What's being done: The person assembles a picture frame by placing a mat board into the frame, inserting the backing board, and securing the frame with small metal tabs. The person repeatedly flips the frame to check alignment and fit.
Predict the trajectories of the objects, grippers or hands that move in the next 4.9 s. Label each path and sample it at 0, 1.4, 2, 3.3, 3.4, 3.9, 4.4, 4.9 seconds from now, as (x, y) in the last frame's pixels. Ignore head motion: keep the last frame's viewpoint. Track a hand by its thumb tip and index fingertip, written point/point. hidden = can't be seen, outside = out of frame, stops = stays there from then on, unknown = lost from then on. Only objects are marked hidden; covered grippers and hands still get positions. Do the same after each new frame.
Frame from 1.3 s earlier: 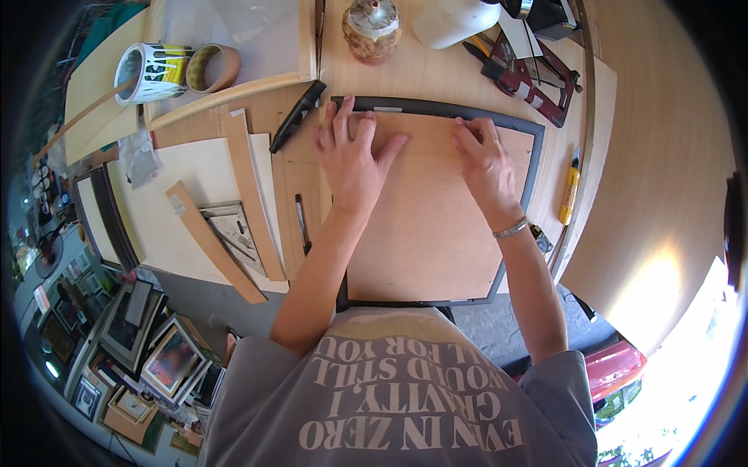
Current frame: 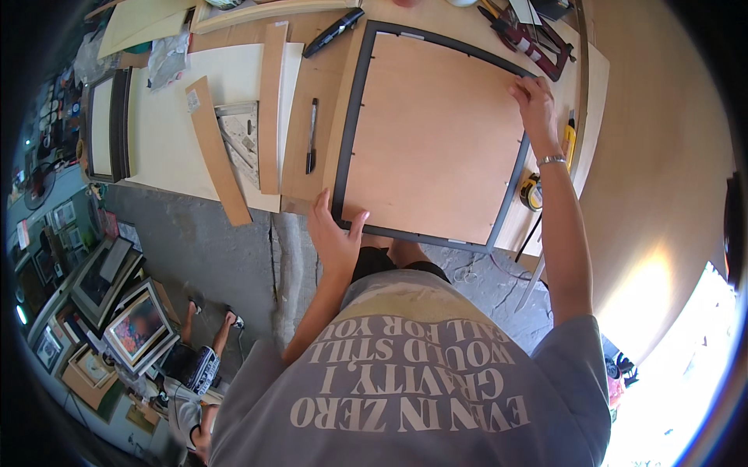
dark picture frame with religious poster and brown backing: (435, 134) (429, 160) (433, 156) (440, 152) (442, 152) (441, 149) (446, 153) (571, 37)
left hand: (368, 210)/(332, 188) (340, 209)/(347, 218) (346, 210)/(345, 214) (365, 225)/(357, 218) (365, 223)/(358, 217) (362, 222)/(354, 216) (344, 223)/(331, 219) outside
right hand: (515, 89)/(519, 82) (423, 231)/(431, 219) (430, 232)/(437, 223) (475, 234)/(487, 230) (476, 235)/(488, 231) (479, 235)/(491, 233) (501, 232)/(503, 238) (655, 146)/(661, 121)

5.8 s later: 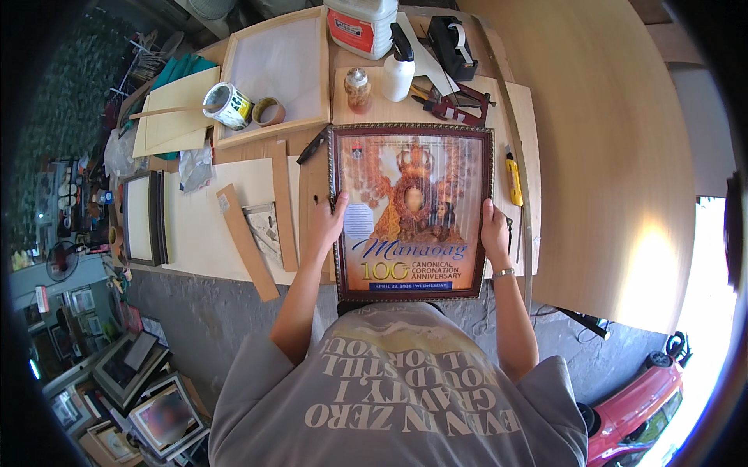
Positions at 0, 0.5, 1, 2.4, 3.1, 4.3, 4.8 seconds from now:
dark picture frame with religious poster and brown backing: (410, 212) (404, 227) (413, 283) (402, 228) (388, 237) (431, 238) (410, 226)
left hand: (345, 192)/(341, 207) (350, 203)/(332, 227) (297, 261)/(299, 277) (339, 237)/(335, 231) (290, 229)/(317, 226) (346, 259)/(343, 225) (352, 239)/(339, 232)
right hand: (487, 200)/(482, 213) (471, 210)/(478, 225) (662, 349)/(665, 302) (457, 234)/(477, 235) (484, 255)/(467, 246) (538, 225)/(518, 208) (476, 237)/(484, 222)

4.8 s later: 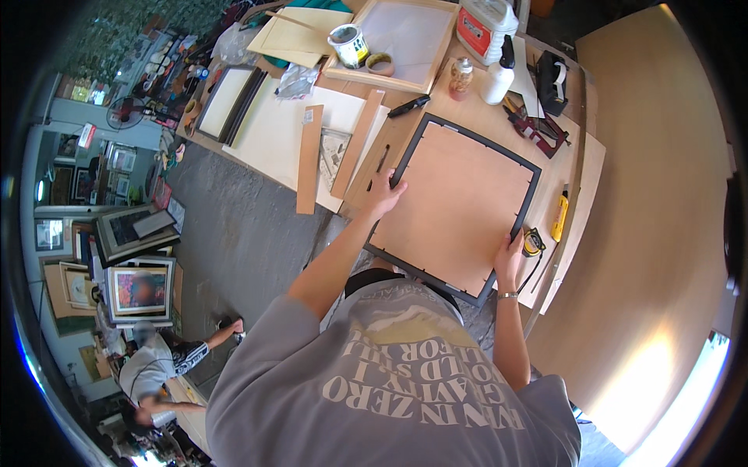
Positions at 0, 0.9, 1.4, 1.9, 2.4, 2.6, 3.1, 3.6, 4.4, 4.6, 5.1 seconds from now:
roll of brown packing tape: (379, 64) (379, 64) (379, 64) (374, 67) (370, 57) (305, 91) (191, 159) (174, 167) (216, 194) (260, 225) (346, 275)
left hand: (402, 184)/(394, 174) (395, 204)/(381, 182) (256, 254)/(262, 257) (232, 243)/(238, 247) (216, 198)/(222, 201) (215, 160)/(223, 161) (161, 169)/(171, 142) (148, 172)/(146, 163) (196, 184)/(192, 182) (237, 211)/(239, 203) (340, 264)/(341, 262)
right hand: (506, 234)/(518, 227) (502, 241)/(522, 232) (357, 208)/(365, 213) (343, 77)/(352, 78) (336, 66)/(339, 64) (270, 98)/(271, 96) (174, 169)/(170, 164) (159, 178)/(158, 173) (198, 200)/(201, 202) (233, 227)/(236, 231) (325, 282)/(334, 292)

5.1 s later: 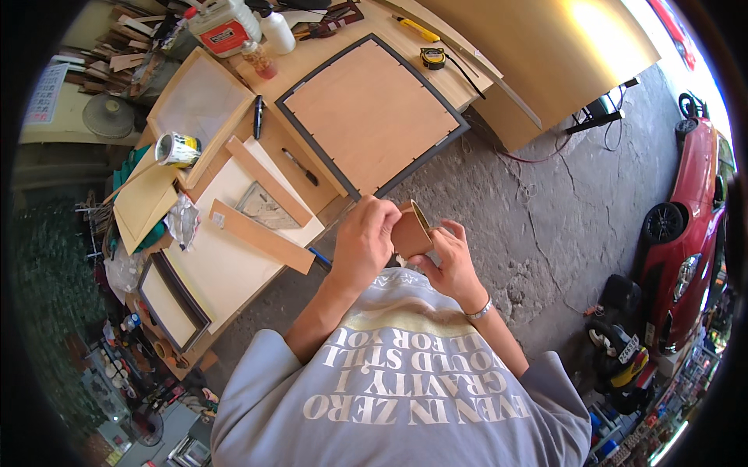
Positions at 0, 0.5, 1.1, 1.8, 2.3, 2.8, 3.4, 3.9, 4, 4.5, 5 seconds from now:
roll of brown packing tape: (410, 230) (399, 75) (423, 48) (427, 34) (427, 36) (426, 37) (435, 37) (465, 76) (473, 93) (471, 105) (476, 104)
left hand: (396, 214)/(395, 210) (374, 66)/(369, 70) (364, 29)/(358, 34) (369, 24)/(363, 30) (368, 25)/(362, 32) (362, 28)/(342, 28) (381, 29)/(379, 19) (377, 28)/(376, 20) (375, 27)/(374, 19) (383, 29)/(375, 21) (385, 29)/(377, 20)
right hand: (409, 253)/(425, 247) (418, 150)/(429, 151) (430, 69)/(434, 81) (435, 65)/(438, 75) (435, 67)/(438, 77) (434, 69)/(438, 79) (437, 68)/(447, 82) (467, 106)/(482, 117) (473, 121)/(488, 132) (468, 132)/(481, 143) (473, 129)/(484, 139)

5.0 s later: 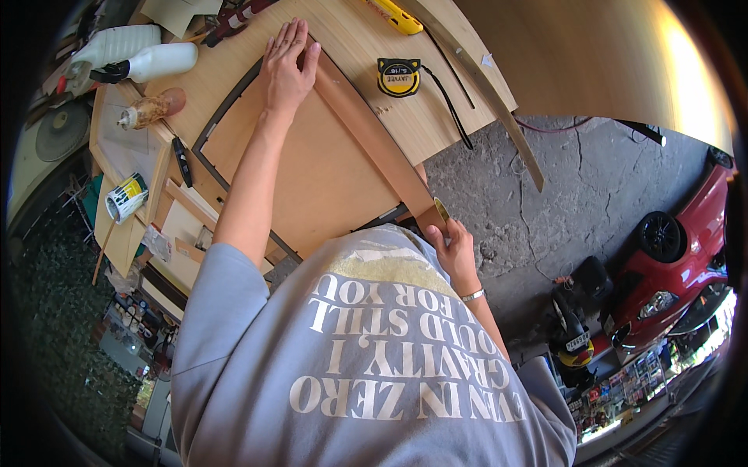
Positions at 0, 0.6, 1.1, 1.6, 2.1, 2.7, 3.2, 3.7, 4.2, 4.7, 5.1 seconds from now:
dark picture frame with religious poster and brown backing: (311, 158) (311, 158) (311, 158) (306, 158) (319, 164) (317, 175) (328, 167) (321, 160) (315, 158) stops
roll of brown packing tape: (434, 219) (433, 220) (427, 205) (430, 217) (433, 228) stops
yellow and black tape measure: (399, 77) (399, 77) (399, 77) (403, 84) (451, 66) stops
left hand: (319, 43)/(306, 21) (317, 44)/(306, 22) (315, 42)/(300, 18) (432, 273)/(432, 232) (381, 225)/(394, 219) (384, 251)/(371, 252) (309, 90)/(286, 87) (301, 90)/(286, 87) (316, 84)/(294, 84) (323, 87)/(315, 92) (314, 92)/(308, 97)
right hand: (428, 228)/(442, 233) (428, 228)/(440, 231) (425, 216)/(435, 218) (391, 112)/(397, 74) (372, 116)/(371, 104) (306, 62)/(296, 64) (301, 60)/(296, 60) (295, 62)/(288, 62) (300, 47)/(292, 53) (321, 42)/(325, 29) (317, 71)/(331, 56)

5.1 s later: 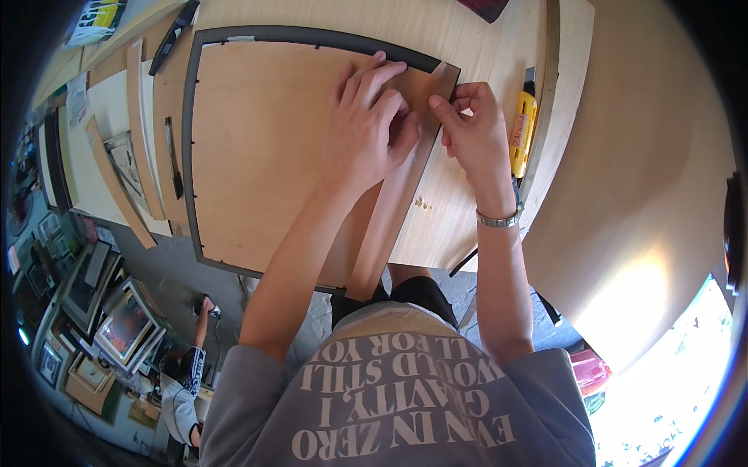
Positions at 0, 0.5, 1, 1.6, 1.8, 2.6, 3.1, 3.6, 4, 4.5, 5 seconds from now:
dark picture frame with religious poster and brown backing: (311, 156) (307, 143) (302, 152) (276, 163) (282, 173) (301, 197) (289, 209) (292, 220) (289, 208) (273, 231) (280, 212)
left hand: (406, 114)/(399, 113) (412, 112)/(399, 111) (405, 117)/(394, 117) (376, 104)/(375, 87) (349, 132)/(345, 110) (325, 288)/(320, 270) (321, 289)/(314, 272) (327, 294)/(324, 270) (329, 284)/(329, 259) (359, 299)/(325, 271) (363, 294)/(318, 272)
right hand: (432, 97)/(452, 96) (429, 99)/(455, 93) (439, 72)/(456, 90) (418, 93)/(441, 105) (410, 153)/(432, 158) (406, 176)/(437, 167) (388, 227)/(412, 211) (383, 262)/(405, 255) (380, 250)/(404, 242) (365, 282)/(391, 276) (400, 154)/(432, 157)

